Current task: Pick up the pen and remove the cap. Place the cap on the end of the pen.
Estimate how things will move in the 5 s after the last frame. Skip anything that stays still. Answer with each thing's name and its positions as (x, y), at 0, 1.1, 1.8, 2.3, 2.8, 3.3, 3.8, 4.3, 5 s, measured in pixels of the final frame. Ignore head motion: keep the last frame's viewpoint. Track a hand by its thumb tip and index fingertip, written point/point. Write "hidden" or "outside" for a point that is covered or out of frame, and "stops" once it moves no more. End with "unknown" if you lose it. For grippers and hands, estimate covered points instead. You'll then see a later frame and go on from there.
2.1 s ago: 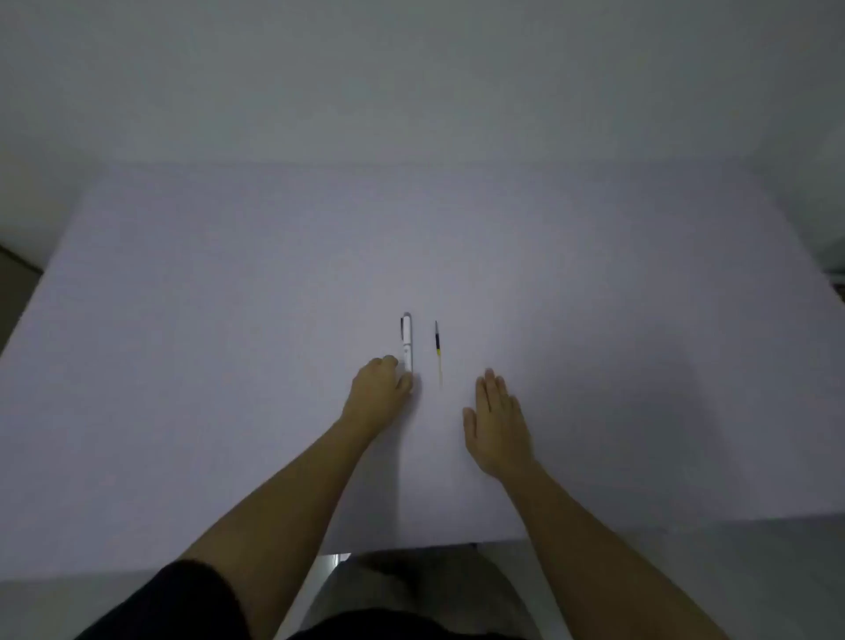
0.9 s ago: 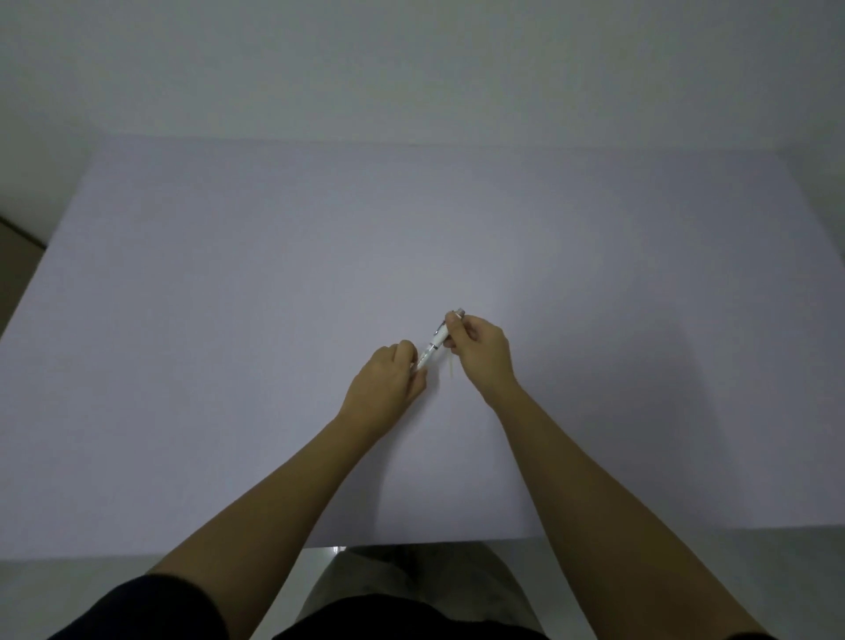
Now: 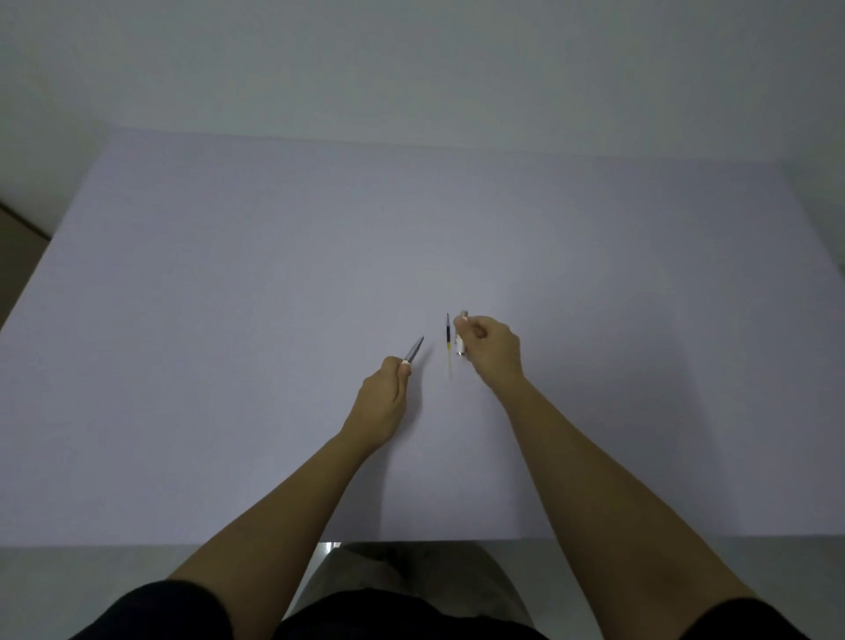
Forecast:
white pen barrel: (403, 366) (415, 344) (421, 352) (428, 346) (423, 347) stops
white pen cap with clip: (461, 337) hidden (474, 379) stops
silver pen tip section: (415, 350) (427, 330) (440, 329) (444, 327) stops
left hand: (404, 363)/(405, 381) (418, 340)/(414, 360) (426, 348)/(432, 355) (420, 347)/(430, 364) (419, 348)/(428, 364) (423, 351)/(424, 366) stops
right hand: (459, 323)/(461, 338) (433, 316)/(432, 334) (447, 310)/(438, 318) (442, 309)/(432, 321) (439, 318)/(428, 319) (439, 323)/(432, 328) (439, 325)/(434, 331) (439, 327)/(435, 332) (440, 324)/(434, 324)

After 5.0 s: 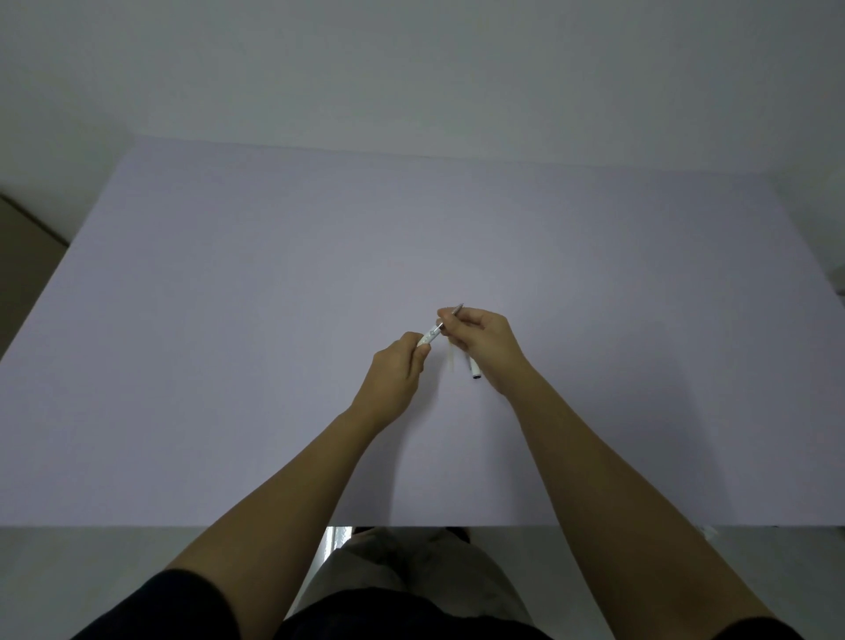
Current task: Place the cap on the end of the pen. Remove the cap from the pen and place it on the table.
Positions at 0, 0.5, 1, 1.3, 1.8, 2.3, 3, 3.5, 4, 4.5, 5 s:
white pen barrel: (425, 340) (427, 339) (428, 336) (428, 336) (430, 333) (425, 337) (411, 354) (401, 347) (406, 343) (403, 350) (363, 346)
silver pen tip section: (450, 317) (453, 317) (452, 311) (451, 311) (454, 308) (452, 306) (478, 306) (485, 361) stops
white ink cartridge with black tip: hidden hidden hidden hidden hidden hidden (430, 337) (420, 325) (423, 321) (424, 324) (420, 346)
left hand: (424, 343)/(423, 359) (425, 342)/(424, 358) (427, 338)/(428, 354) (426, 339)/(429, 354) (429, 336)/(431, 352) (427, 337)/(438, 329) (421, 343)/(425, 350) (409, 334)/(413, 341) (414, 331)/(418, 339) (411, 343)/(413, 349) (362, 342)/(373, 342)
right hand: (442, 315)/(436, 315) (444, 313)/(438, 317) (444, 309)/(438, 311) (444, 309)/(437, 309) (446, 305)/(448, 303) (452, 305)/(443, 300) (475, 307)/(476, 305) (480, 363)/(490, 360) (480, 335)/(482, 339) (433, 305)/(431, 306) (417, 324)/(425, 323)

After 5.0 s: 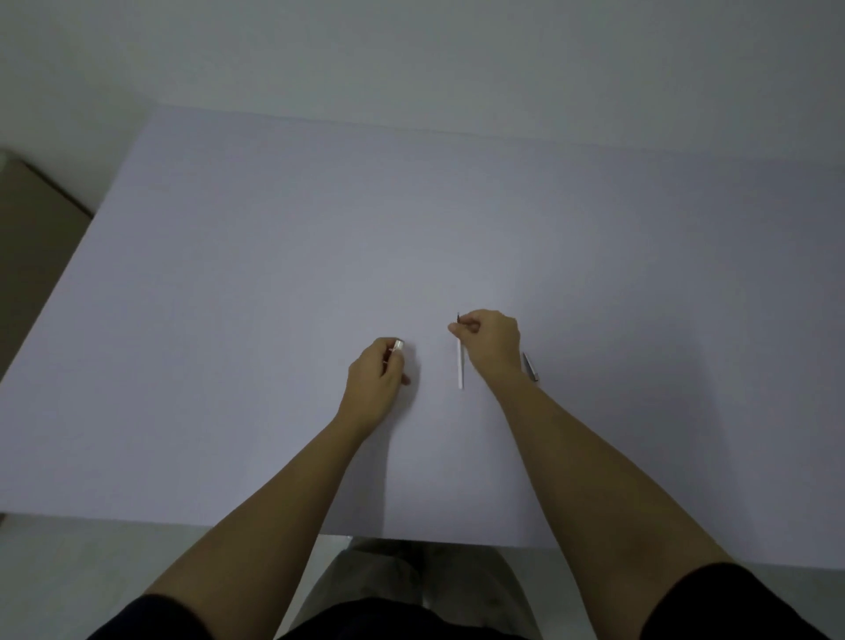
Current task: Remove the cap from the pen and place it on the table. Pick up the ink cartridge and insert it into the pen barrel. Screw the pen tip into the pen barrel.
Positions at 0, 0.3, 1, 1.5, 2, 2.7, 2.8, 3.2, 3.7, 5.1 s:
white pen barrel: (396, 348) (406, 324) (413, 331) (433, 333) (477, 323) (483, 319) (481, 319) (472, 316) (467, 311) (467, 323)
silver pen tip section: (529, 367) (529, 367) (529, 367) (529, 367) (529, 367) (529, 367) (529, 367) (529, 367) (529, 370) (523, 277)
black and yellow ink cartridge: (496, 352) (492, 347) (485, 340) (496, 280) (532, 280) (533, 284) (524, 290) (502, 293) (497, 287) (500, 303)
left hand: (395, 344)/(406, 344) (404, 322)/(415, 320) (412, 329)/(423, 328) (437, 330)/(446, 327) (480, 321)/(493, 315) (489, 318)/(496, 312) (492, 315)/(494, 315) (480, 313)/(483, 319) (474, 308)/(478, 318) (475, 319)/(474, 329)
right hand: (454, 324)/(462, 322) (455, 326)/(464, 328) (490, 317)/(494, 319) (512, 256)/(512, 253) (544, 255)/(550, 244) (544, 259)/(548, 249) (530, 269)/(534, 260) (503, 292)/(495, 285) (527, 365)/(536, 360) (520, 275)/(518, 266)

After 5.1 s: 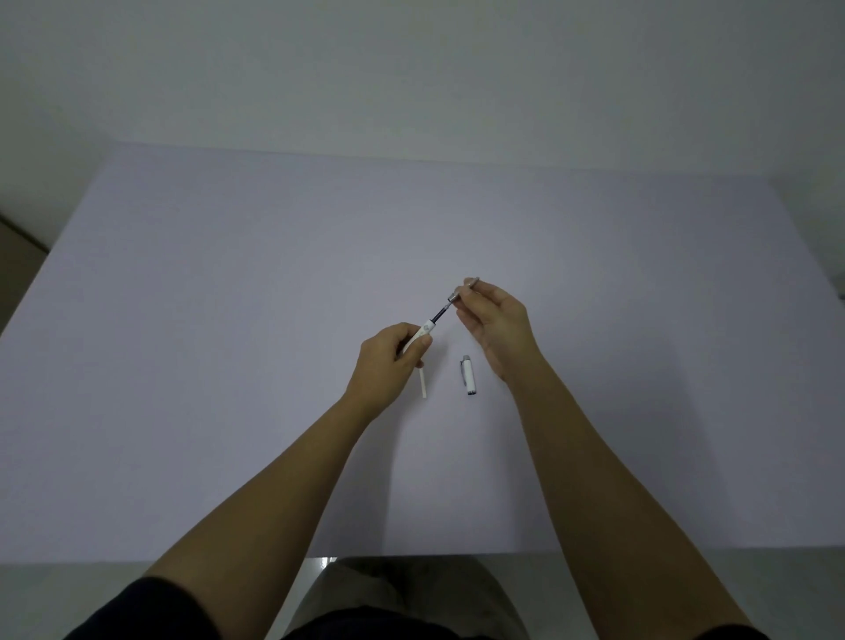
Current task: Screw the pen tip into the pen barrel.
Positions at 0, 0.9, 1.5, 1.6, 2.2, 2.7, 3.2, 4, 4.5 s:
silver pen tip section: (462, 290) (440, 314) (442, 316) (440, 309) (441, 309) (442, 304) stops
left hand: (424, 333)/(425, 342) (416, 334)/(420, 338) (418, 334)/(423, 331) (417, 332)/(422, 330) (419, 328)/(423, 326) (419, 326)/(423, 328) (421, 326)/(426, 326) (422, 324)/(427, 325) (421, 319)/(426, 318)
right hand: (463, 290)/(461, 281) (441, 311)/(431, 310) (441, 301)/(432, 315) (450, 295)/(433, 300) (439, 294)/(439, 314) (441, 297)/(436, 306) (441, 296)/(436, 307) (452, 295)/(439, 288) (447, 294)/(438, 291)

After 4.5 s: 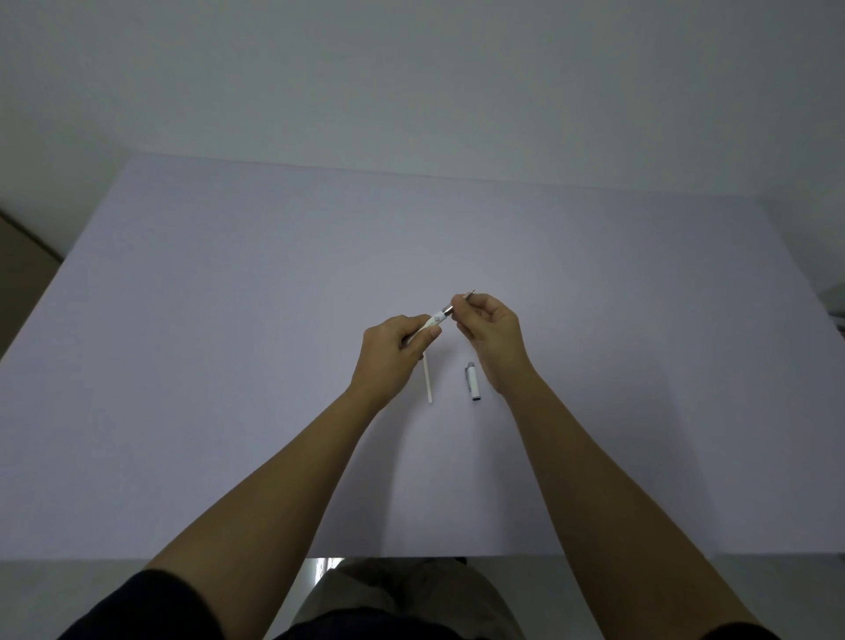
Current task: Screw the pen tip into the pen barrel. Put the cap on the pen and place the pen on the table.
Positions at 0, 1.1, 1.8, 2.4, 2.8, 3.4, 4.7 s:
white pen cap with clip: (473, 381) (473, 381) (473, 381) (473, 381) (473, 381) (470, 353) (452, 307)
silver pen tip section: (457, 305) (456, 306) (459, 306) (455, 306) (443, 298) (441, 297) hidden
left hand: (432, 324)/(437, 323) (432, 325)/(434, 331) (434, 323)/(437, 323) (430, 324)/(428, 328) (421, 322)/(424, 320) (420, 322)/(422, 325) (425, 331)/(421, 345)
right hand: (457, 301)/(449, 297) (454, 300)/(445, 301) (455, 295)/(449, 302) (452, 298)/(442, 297) (467, 323)/(462, 326) (468, 347)/(474, 344) (448, 307)/(441, 310)

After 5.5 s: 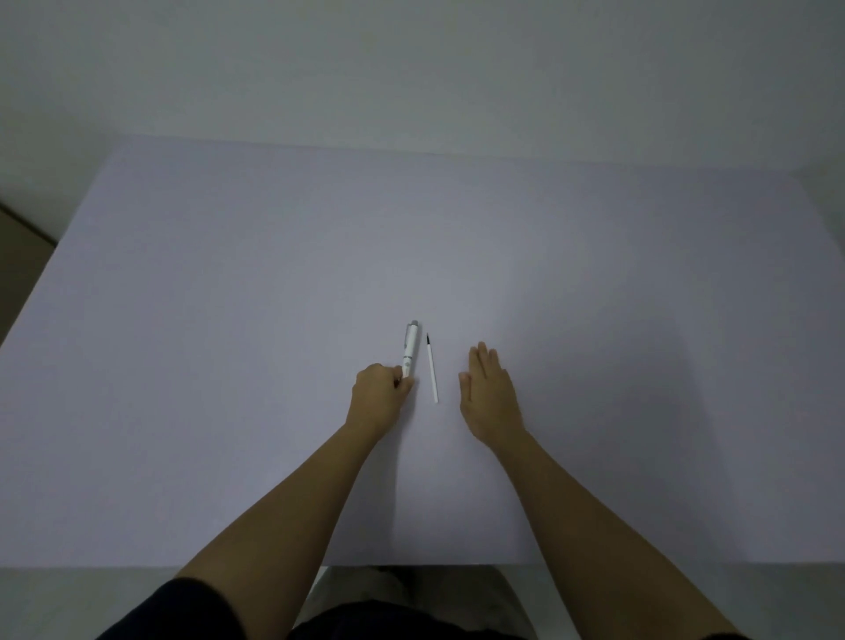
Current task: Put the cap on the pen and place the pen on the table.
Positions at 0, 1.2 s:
right hand: (466, 374)/(475, 350) (463, 395)/(479, 362)

